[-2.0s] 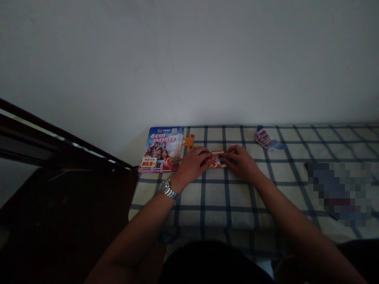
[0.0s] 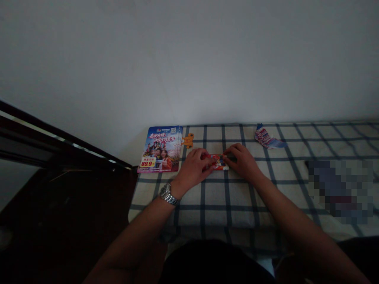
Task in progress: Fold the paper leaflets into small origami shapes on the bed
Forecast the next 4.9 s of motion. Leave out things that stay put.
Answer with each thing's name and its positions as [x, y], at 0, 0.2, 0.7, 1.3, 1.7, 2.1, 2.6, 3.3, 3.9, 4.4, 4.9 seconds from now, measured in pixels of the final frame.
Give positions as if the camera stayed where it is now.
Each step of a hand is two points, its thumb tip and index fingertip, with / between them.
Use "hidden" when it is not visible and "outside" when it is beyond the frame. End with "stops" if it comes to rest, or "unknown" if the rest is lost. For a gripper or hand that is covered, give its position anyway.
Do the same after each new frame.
left hand: [215, 167]/[217, 160] [215, 166]/[216, 159] [215, 167]/[217, 159] [215, 167]/[216, 159] [215, 166]/[216, 159] [213, 164]/[216, 159] [213, 162]/[215, 159] [213, 164]/[216, 160] [220, 177]/[222, 163] stops

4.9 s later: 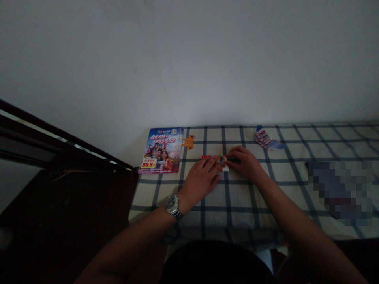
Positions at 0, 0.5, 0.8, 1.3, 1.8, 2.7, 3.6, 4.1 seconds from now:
left hand: [220, 177]/[223, 165] [221, 177]/[224, 164] [222, 178]/[226, 165] [221, 180]/[227, 168] [221, 180]/[227, 168] [220, 182]/[227, 169] [222, 173]/[225, 168] [218, 163]/[222, 160]
right hand: [226, 161]/[225, 158] [226, 162]/[224, 159] [227, 162]/[224, 159] [227, 164]/[224, 158] [228, 165]/[224, 159] [229, 170]/[223, 160] stops

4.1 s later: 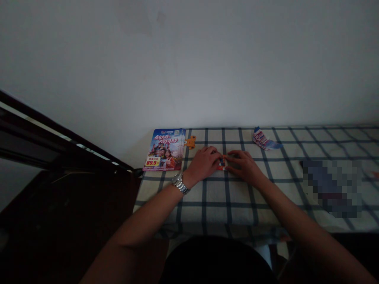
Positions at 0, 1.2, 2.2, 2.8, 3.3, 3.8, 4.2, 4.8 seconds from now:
left hand: [218, 161]/[222, 159] [217, 157]/[216, 156] [217, 153]/[215, 152] [218, 156]/[216, 155] [215, 152]/[213, 155] stops
right hand: [228, 167]/[223, 158] [228, 167]/[224, 158] [222, 153]/[223, 155] [221, 156]/[222, 157] [224, 152]/[222, 155] [226, 151]/[224, 158] stops

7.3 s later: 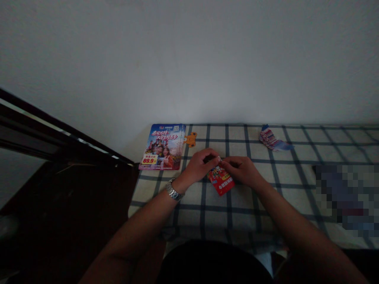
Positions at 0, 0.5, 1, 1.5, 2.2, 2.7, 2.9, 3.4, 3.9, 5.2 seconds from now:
red printed paper leaflet: [220, 177] [219, 174] [216, 171] [220, 161] [217, 159] [214, 156] [214, 156] [215, 156] [218, 162] [222, 170]
left hand: [221, 159]/[219, 161] [220, 158]/[219, 161] [219, 155]/[218, 159] [216, 152]/[215, 146] [212, 149]/[214, 143] [209, 146]/[210, 140] [209, 146]/[210, 140] [210, 148]/[211, 142] [211, 154]/[214, 146] [221, 160]/[220, 161]
right hand: [220, 163]/[219, 169] [221, 163]/[219, 168] [220, 163]/[219, 170] [226, 155]/[222, 160] [223, 160]/[221, 165] [222, 163]/[219, 168] [221, 164]/[219, 169] [223, 160]/[219, 163] [225, 159]/[223, 163] [224, 162]/[223, 163]

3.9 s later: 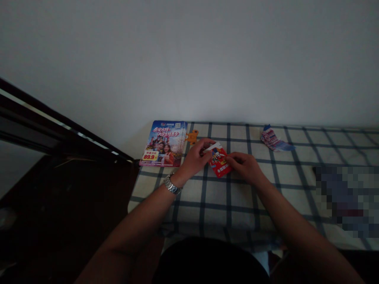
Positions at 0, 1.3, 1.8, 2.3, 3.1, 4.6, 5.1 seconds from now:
red printed paper leaflet: [219, 160] [222, 169] [221, 166] [218, 161] [219, 157] [222, 172] [225, 166]
left hand: [212, 152]/[215, 144] [221, 158]/[221, 159] [221, 156]/[220, 157] [216, 151]/[216, 152] [213, 145]/[216, 146] [222, 157]/[220, 159] [219, 154]/[219, 152]
right hand: [226, 158]/[223, 161] [225, 160]/[224, 162] [226, 158]/[225, 161] [229, 156]/[228, 156] [230, 153]/[230, 155] [222, 161]/[222, 162] [227, 154]/[228, 157]

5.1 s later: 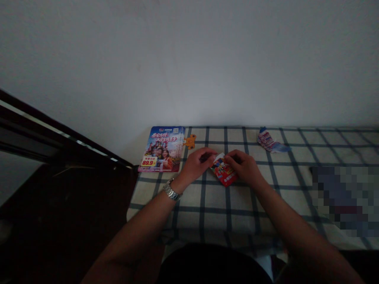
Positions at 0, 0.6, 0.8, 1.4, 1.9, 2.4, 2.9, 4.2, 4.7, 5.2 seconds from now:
red printed paper leaflet: [223, 170] [221, 169] [219, 170] [221, 170] [221, 153] [220, 154] [219, 155] [220, 156] [213, 154] [213, 154]
left hand: [217, 157]/[217, 155] [212, 159]/[214, 155] [211, 160]/[214, 157] [216, 167]/[219, 163] [218, 167]/[217, 156] [217, 167]/[218, 160] [218, 169]/[221, 162] [213, 162]/[225, 152] [204, 155]/[211, 146] [217, 167]/[218, 155]
right hand: [225, 158]/[226, 161] [222, 164]/[220, 160] [220, 168]/[216, 164] [221, 168]/[217, 165] [223, 162]/[220, 159] [225, 162]/[220, 153] [227, 163]/[220, 156] [227, 163]/[227, 160] [227, 162]/[224, 157] [227, 162]/[223, 158]

